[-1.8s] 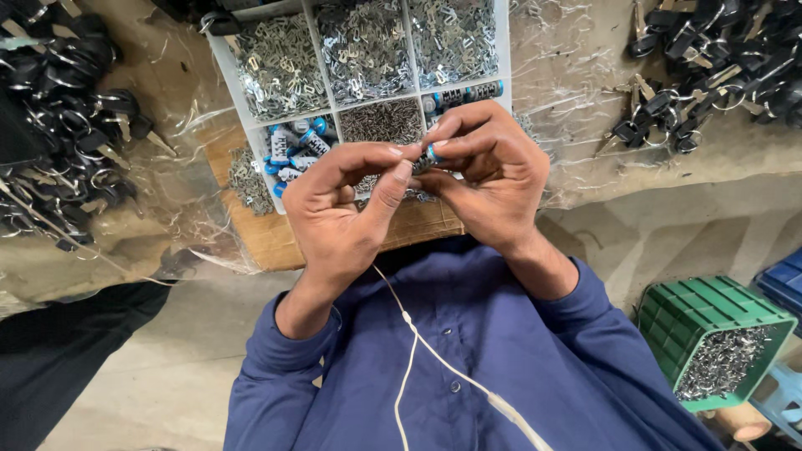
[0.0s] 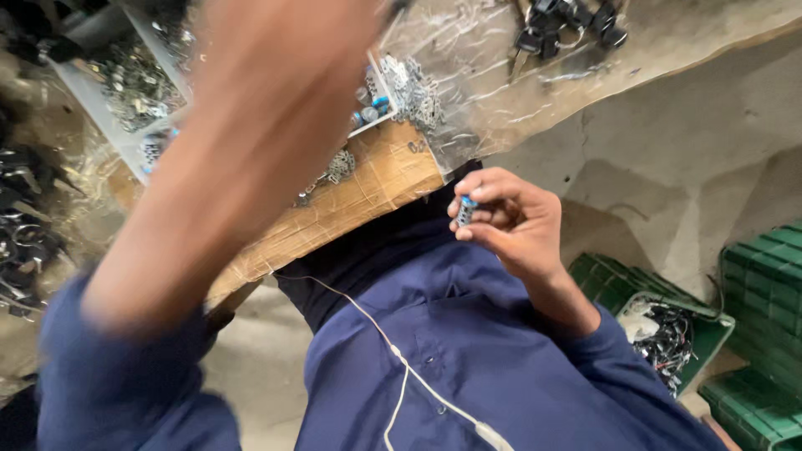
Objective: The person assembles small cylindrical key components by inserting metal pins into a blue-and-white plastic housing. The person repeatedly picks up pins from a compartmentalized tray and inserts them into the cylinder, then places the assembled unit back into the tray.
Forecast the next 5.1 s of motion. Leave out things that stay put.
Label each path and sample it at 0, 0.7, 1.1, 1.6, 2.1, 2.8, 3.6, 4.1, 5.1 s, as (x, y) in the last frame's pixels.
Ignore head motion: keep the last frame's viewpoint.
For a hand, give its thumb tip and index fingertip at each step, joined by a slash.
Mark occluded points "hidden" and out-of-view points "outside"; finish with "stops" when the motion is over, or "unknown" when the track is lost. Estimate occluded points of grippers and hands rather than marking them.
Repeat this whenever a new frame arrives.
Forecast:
blue-capped grey lock cylinder: (465, 212) (496, 128) (509, 129) (442, 237) (410, 252) (452, 240) (454, 240) (408, 245) (403, 254)
black-headed keys on a ring: (396, 9) (451, 148) stops
left hand: (305, 72)/(326, 49) (410, 194)/(419, 161) (348, 244)/(348, 223) (371, 230)/(353, 199) (338, 262)/(337, 248) (416, 222)/(409, 191) (374, 237)/(378, 216) (389, 270)/(388, 244) (377, 266)/(364, 246)
right hand: (466, 227)/(477, 197) (492, 152)/(523, 115) (496, 156)/(530, 104) (441, 257)/(445, 214) (414, 273)/(410, 235) (452, 262)/(448, 226) (453, 259)/(453, 221) (413, 271)/(407, 240) (408, 271)/(399, 238)

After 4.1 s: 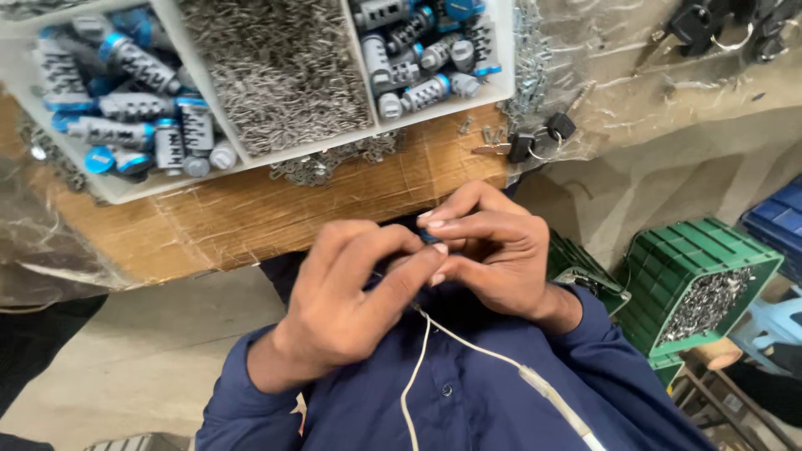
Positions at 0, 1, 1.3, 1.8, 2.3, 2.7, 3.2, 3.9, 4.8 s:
blue-capped grey lock cylinder: (430, 241) (423, 251) (379, 298) (398, 258) (392, 270) (397, 264) (427, 246) (445, 248) (451, 249)
left hand: (409, 274)/(425, 253) (397, 269)/(396, 254) (347, 290)/(335, 276) (271, 246)/(200, 206) (251, 253)/(218, 229) (252, 268)/(250, 269) (414, 263)/(417, 252) (360, 235)/(371, 216) (379, 217)/(370, 191)
right hand: (430, 271)/(431, 235) (425, 271)/(421, 231) (393, 304)/(377, 274) (403, 277)/(394, 238) (397, 286)/(387, 250) (403, 280)/(397, 241) (430, 268)/(427, 231) (443, 270)/(446, 229) (449, 267)/(454, 227)

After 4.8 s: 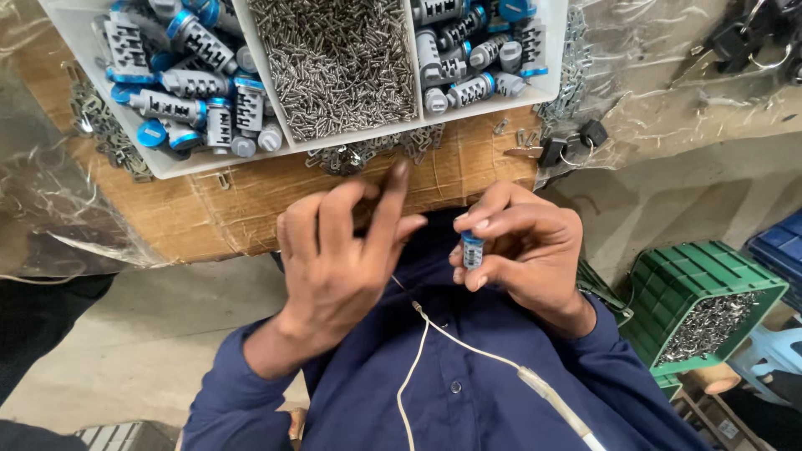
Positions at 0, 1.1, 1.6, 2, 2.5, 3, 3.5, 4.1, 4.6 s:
blue-capped grey lock cylinder: (472, 251) (665, 193) (419, 217) outside hidden hidden hidden hidden hidden
black-headed keys on a ring: (570, 145) (572, 143) (301, 260) outside hidden hidden hidden hidden hidden
blue-capped grey lock cylinder: hidden hidden hidden hidden hidden (484, 18) (426, 98) (407, 101) (395, 107)
left hand: (403, 214)/(398, 187) (545, 186)/(569, 142) (388, 244)/(359, 219) (266, 394)/(304, 389) (364, 30)/(350, 25) (334, 44)/(322, 15) (373, 93)/(356, 61) (370, 127)/(342, 106) (371, 122)/(345, 102)
right hand: (469, 268)/(477, 229) (662, 212)/(668, 176) (438, 219)/(427, 193) (413, 186)/(390, 129) (476, 29)/outside (484, 60)/outside (423, 130)/(435, 61) (407, 145)/(415, 81) (406, 138)/(400, 79)

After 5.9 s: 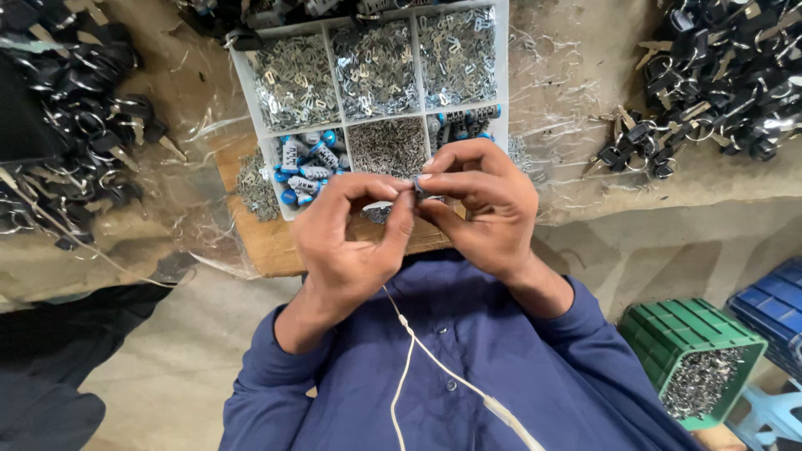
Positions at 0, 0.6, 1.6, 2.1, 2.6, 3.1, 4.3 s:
blue-capped grey lock cylinder: (420, 188) (417, 202) (423, 176) (419, 175) (418, 183) (416, 188) (422, 165)
left hand: (404, 196)/(385, 190) (408, 199)/(384, 186) (405, 186)/(398, 177) (398, 183)/(390, 173) (398, 191)/(391, 183) (404, 190)/(391, 185) (401, 173)/(388, 164)
right hand: (420, 204)/(426, 179) (423, 208)/(422, 177) (426, 190)/(436, 160) (423, 190)/(427, 159) (423, 197)/(425, 169) (413, 201)/(418, 173) (421, 180)/(431, 151)

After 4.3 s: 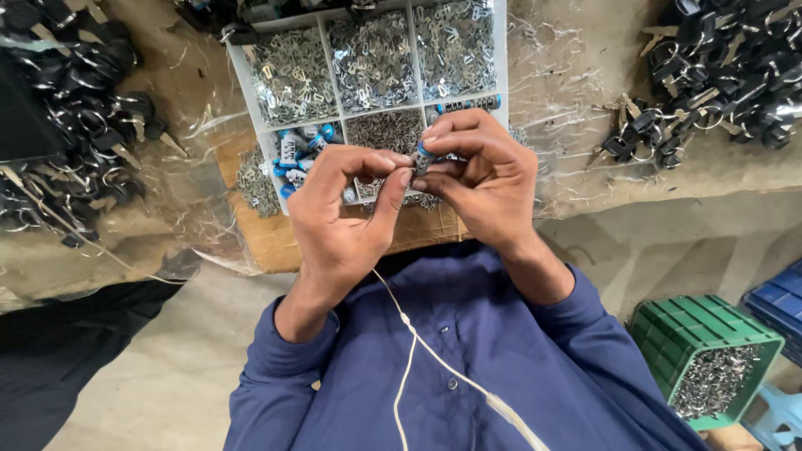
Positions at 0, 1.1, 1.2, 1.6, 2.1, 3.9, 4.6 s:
blue-capped grey lock cylinder: (422, 158) (428, 152) (426, 150) (426, 151) (425, 155) (523, 242) (566, 201)
right hand: (421, 174)/(431, 143) (427, 170)/(434, 139) (428, 167)/(435, 134) (427, 169)/(435, 137) (426, 171)/(435, 141) (512, 254)/(535, 235) (550, 216)/(580, 194)

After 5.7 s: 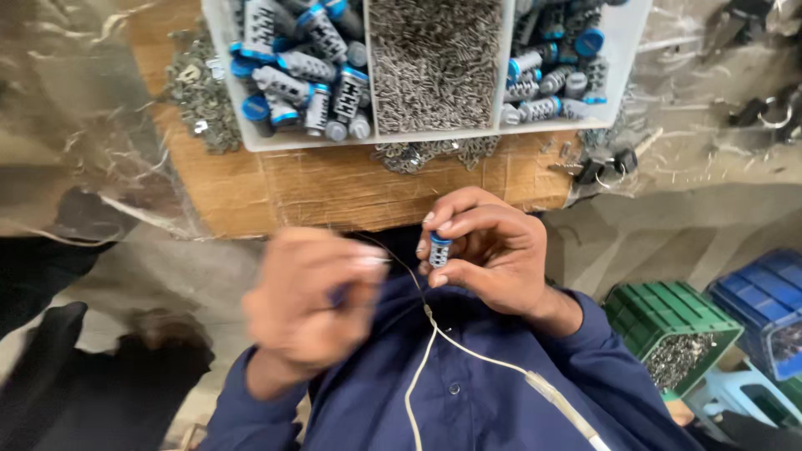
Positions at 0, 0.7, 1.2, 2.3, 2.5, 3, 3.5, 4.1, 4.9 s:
blue-capped grey lock cylinder: (440, 251) (463, 258) (453, 288) (478, 252) (479, 252) (475, 256) (553, 255) (539, 261) (502, 246)
left hand: (374, 250)/(367, 249) (451, 255)/(459, 246) (436, 294)/(467, 277) (390, 238)/(397, 231) (451, 253)/(456, 247) (461, 267)/(486, 251) (515, 225)/(526, 183) (504, 210)/(514, 165) (469, 244)/(484, 235)
right hand: (438, 272)/(445, 231) (460, 278)/(463, 236) (460, 306)/(450, 263) (473, 275)/(481, 230) (474, 274)/(483, 235) (473, 279)/(482, 241) (538, 281)/(555, 241) (528, 280)/(548, 240) (499, 269)/(514, 227)

